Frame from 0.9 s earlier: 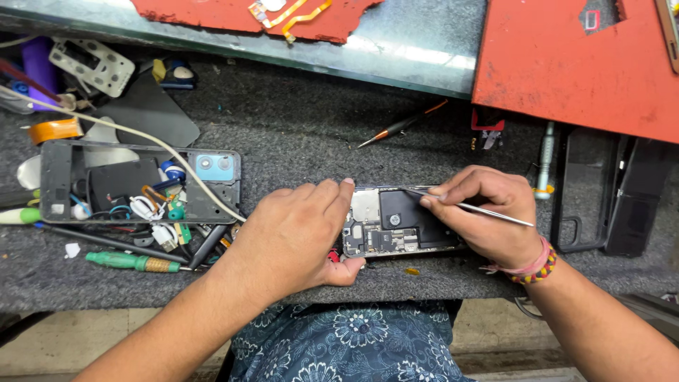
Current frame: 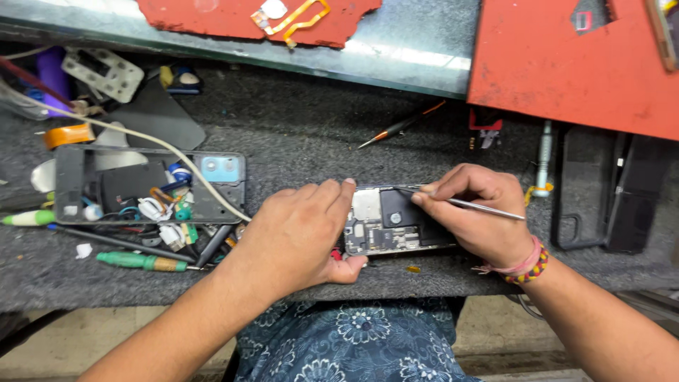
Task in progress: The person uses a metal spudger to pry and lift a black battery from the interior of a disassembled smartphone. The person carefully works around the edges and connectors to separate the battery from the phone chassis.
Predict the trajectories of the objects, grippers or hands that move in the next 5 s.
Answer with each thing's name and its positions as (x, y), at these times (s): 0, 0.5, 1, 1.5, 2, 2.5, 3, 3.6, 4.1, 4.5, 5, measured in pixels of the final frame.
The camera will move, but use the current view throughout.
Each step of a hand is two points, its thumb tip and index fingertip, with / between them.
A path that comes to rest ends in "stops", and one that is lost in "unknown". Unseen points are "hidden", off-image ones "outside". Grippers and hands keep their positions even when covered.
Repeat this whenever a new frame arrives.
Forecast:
silver metal tweezers: (460, 203) (451, 207) (439, 204) (438, 214) (436, 226) (436, 236) (436, 239) (447, 226) (470, 204) (469, 201) (455, 207)
right hand: (416, 198)/(433, 204) (413, 203)/(428, 206) (406, 204)/(421, 206) (406, 210)/(418, 209) (402, 218)/(413, 217) (404, 226)/(410, 221) (406, 227)/(414, 225) (417, 217)/(427, 216) (432, 202)/(446, 205) (431, 200)/(447, 202) (421, 204)/(432, 204)

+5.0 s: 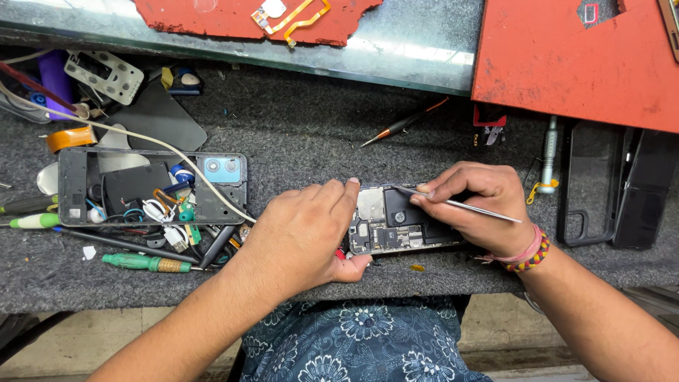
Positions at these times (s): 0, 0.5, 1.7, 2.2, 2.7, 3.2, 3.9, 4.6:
silver metal tweezers: (457, 204) (443, 211) (405, 197) (393, 199) (407, 197) (397, 198) (454, 215) (458, 219)
right hand: (422, 202)/(433, 202) (412, 208)/(415, 203) (389, 195)/(399, 189) (380, 196)/(386, 189) (398, 192)/(398, 189) (388, 196)/(389, 189) (422, 207)/(413, 191) (421, 208)/(408, 191)

